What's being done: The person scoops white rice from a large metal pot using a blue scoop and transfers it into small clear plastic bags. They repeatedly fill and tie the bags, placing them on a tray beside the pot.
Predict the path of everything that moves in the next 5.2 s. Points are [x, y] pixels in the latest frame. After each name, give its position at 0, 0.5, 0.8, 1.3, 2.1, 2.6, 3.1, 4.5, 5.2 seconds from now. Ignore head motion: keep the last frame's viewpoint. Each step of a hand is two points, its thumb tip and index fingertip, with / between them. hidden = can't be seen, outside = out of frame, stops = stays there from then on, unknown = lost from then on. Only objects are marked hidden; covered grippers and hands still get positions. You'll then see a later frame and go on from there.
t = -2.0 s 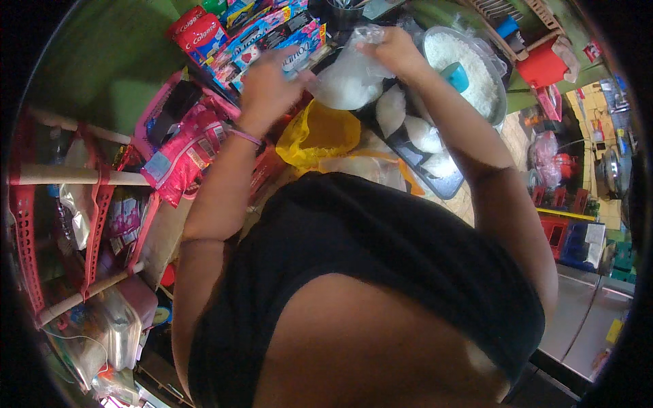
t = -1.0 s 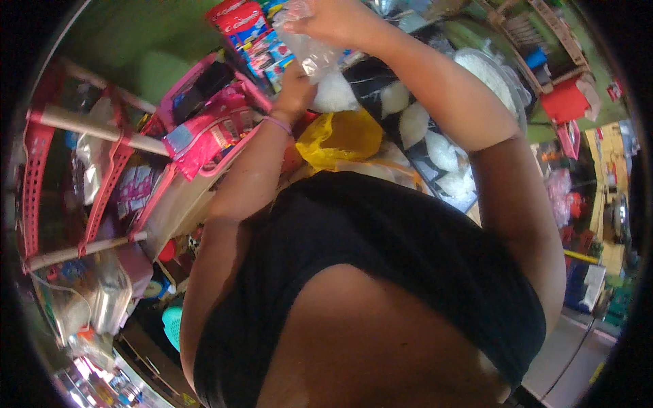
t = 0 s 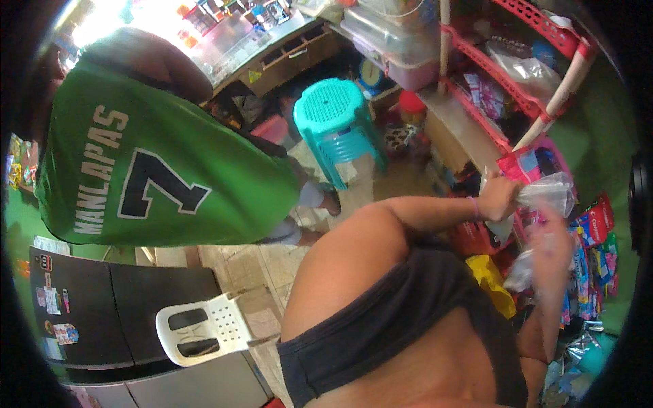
clear plastic bag of rice: [502, 224] [503, 250] [504, 250] [624, 224] [576, 233] [534, 314] [533, 296] [435, 399] outside
left hand: [513, 208]/[516, 197] [520, 242]/[532, 226] [510, 244]/[525, 229] [613, 239]/[620, 231] [558, 213]/[566, 213] [540, 294]/[551, 277] [538, 277]/[546, 284] [428, 372]/[425, 369] [406, 391]/[410, 392]
right hand: [539, 225]/[547, 198] [541, 248]/[544, 245] [536, 256]/[539, 258] [576, 262]/[567, 254] [567, 235]/[558, 234] [541, 303]/[546, 295] [538, 291]/[536, 291] [424, 377]/[417, 389] [408, 394]/[399, 407]

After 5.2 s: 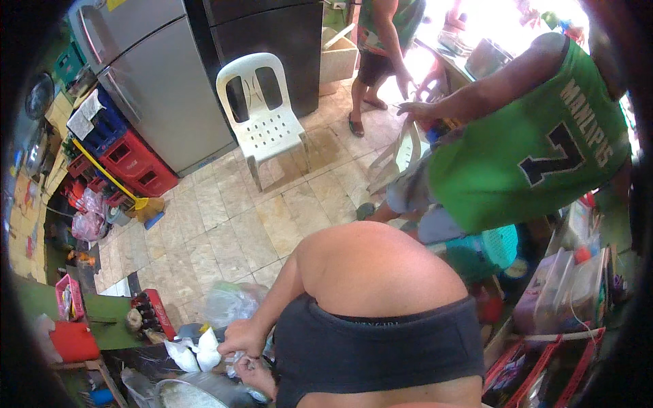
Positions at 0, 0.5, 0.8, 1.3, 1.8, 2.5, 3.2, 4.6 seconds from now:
clear plastic bag of rice: [235, 363] [225, 351] [238, 350] [251, 373] [265, 394] outside stops
clear plastic bag: hidden hidden hidden hidden [246, 392] [282, 377] outside outside
left hand: [252, 354]/[249, 356] [230, 344]/[223, 339] [223, 333]/[214, 329] [224, 357]/[212, 352] [276, 398]/[277, 393] outside [311, 407]/outside outside
right hand: [253, 359]/[233, 352] [234, 351]/[221, 346] [223, 352]/[217, 344] [224, 372]/[220, 367] [264, 386]/[259, 394] [287, 377]/[282, 381] outside outside

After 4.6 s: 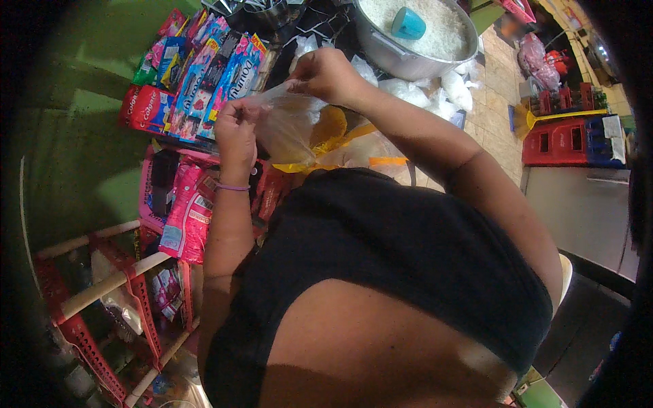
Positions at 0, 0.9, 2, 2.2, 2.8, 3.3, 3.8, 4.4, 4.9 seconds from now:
clear plastic bag: [286, 120] [290, 125] [294, 127] [291, 128] [307, 134] [330, 107] [312, 79] [317, 74] [310, 78]
blue plastic scoop: [408, 23] [408, 23] [408, 23] [408, 23] [408, 23] [408, 23] [408, 23] [408, 20] [386, 23]
left hand: [256, 105]/[252, 99] [224, 123]/[218, 118] [280, 132]/[269, 126] [260, 138]/[257, 130] [279, 134]/[272, 125] [289, 135]/[295, 123] [271, 101]/[273, 78] [288, 104]/[284, 72] [290, 110]/[280, 78]
right hand: [291, 87]/[294, 81] [364, 89]/[363, 93] [311, 118]/[313, 116] [323, 111]/[322, 113] [330, 126]/[317, 107] [359, 108]/[357, 104] [421, 61]/[412, 54] [398, 38]/[404, 30] [383, 22]/[390, 23]

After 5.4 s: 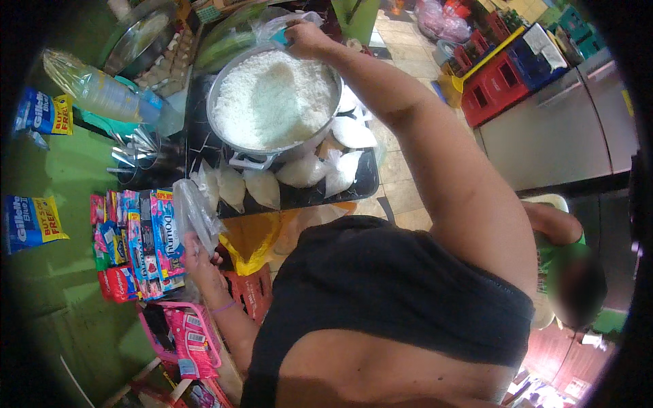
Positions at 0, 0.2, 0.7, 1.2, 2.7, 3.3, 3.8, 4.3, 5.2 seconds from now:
clear plastic bag: [196, 214] [199, 217] [206, 222] [204, 222] [208, 229] [213, 214] [209, 219] [172, 213] [275, 110]
blue plastic scoop: [282, 37] [273, 38] [264, 56] [281, 82] [267, 70] [267, 117] [278, 132] [279, 119] [289, 106]
left hand: [201, 242]/[190, 231] [205, 246]/[190, 238] [216, 249]/[198, 245] [212, 251]/[194, 243] [217, 255]/[198, 248] [221, 243]/[198, 234] [225, 250]/[195, 236] [189, 241]/[160, 230] [287, 120]/[268, 85]
right hand: [289, 47]/[290, 40] [287, 48]/[285, 42] [275, 57]/[272, 52] [287, 81]/[285, 72] [273, 73]/[275, 69] [275, 117]/[279, 109] [283, 128]/[283, 124] [288, 96]/[292, 92] [296, 106]/[299, 96]

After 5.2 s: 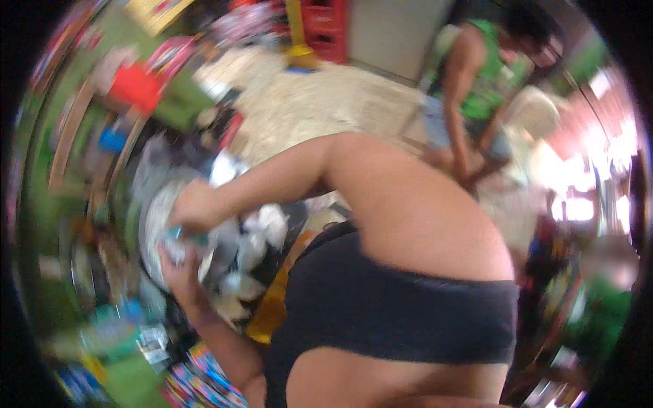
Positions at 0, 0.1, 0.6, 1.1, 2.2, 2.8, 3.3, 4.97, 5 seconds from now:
clear plastic bag: [180, 251] [175, 254] [181, 240] [178, 240] [147, 249] [163, 338] [208, 354] [183, 322] [183, 321]
blue plastic scoop: [186, 236] [188, 244] [190, 223] hidden [139, 162] [175, 236] [175, 255] [133, 326] [132, 325]
left hand: [188, 251]/[163, 239] [189, 252]/[165, 239] [179, 240]/[167, 226] [168, 242]/[157, 232] [127, 267]/[114, 257] [162, 364]/[143, 364] [214, 370]/[194, 377] [168, 332]/[147, 328] [169, 331]/[148, 329]
right hand: [187, 233]/[183, 225] [181, 236]/[178, 229] [171, 231]/[166, 223] [165, 236]/[162, 232] [141, 124]/[144, 126] [173, 238]/[167, 231] [181, 249]/[175, 251] [146, 309]/[136, 301] [145, 308]/[135, 301]

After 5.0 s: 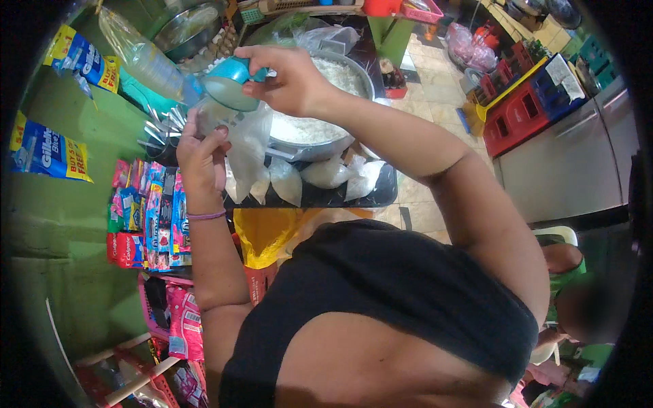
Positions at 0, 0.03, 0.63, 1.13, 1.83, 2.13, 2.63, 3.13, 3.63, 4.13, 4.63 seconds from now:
clear plastic bag: [243, 141] [243, 140] [239, 137] [230, 156] [182, 190] [219, 223] [194, 225] [221, 194] [234, 206] [254, 224] hidden
blue plastic scoop: [233, 84] [234, 81] [292, 35] [323, 117] stops
left hand: [225, 129]/[205, 105] [225, 130]/[204, 106] [218, 136]/[199, 108] [197, 162]/[188, 133] [150, 179]/[145, 174] [190, 206]/[187, 198] [135, 230]/[118, 223] [158, 231]/[143, 218] [237, 216]/[191, 192] [245, 191]/[236, 182] [253, 187]/[244, 176]
right hand: [248, 93]/[255, 77] [250, 91]/[257, 76] [293, 43]/[296, 30] [242, 118]/[238, 113] [187, 150]/[184, 145] [203, 198]/[188, 186] [168, 184]/[165, 173] [211, 152]/[207, 144] [200, 188]/[202, 177] [184, 208]/[179, 196] [184, 193]/[184, 186]

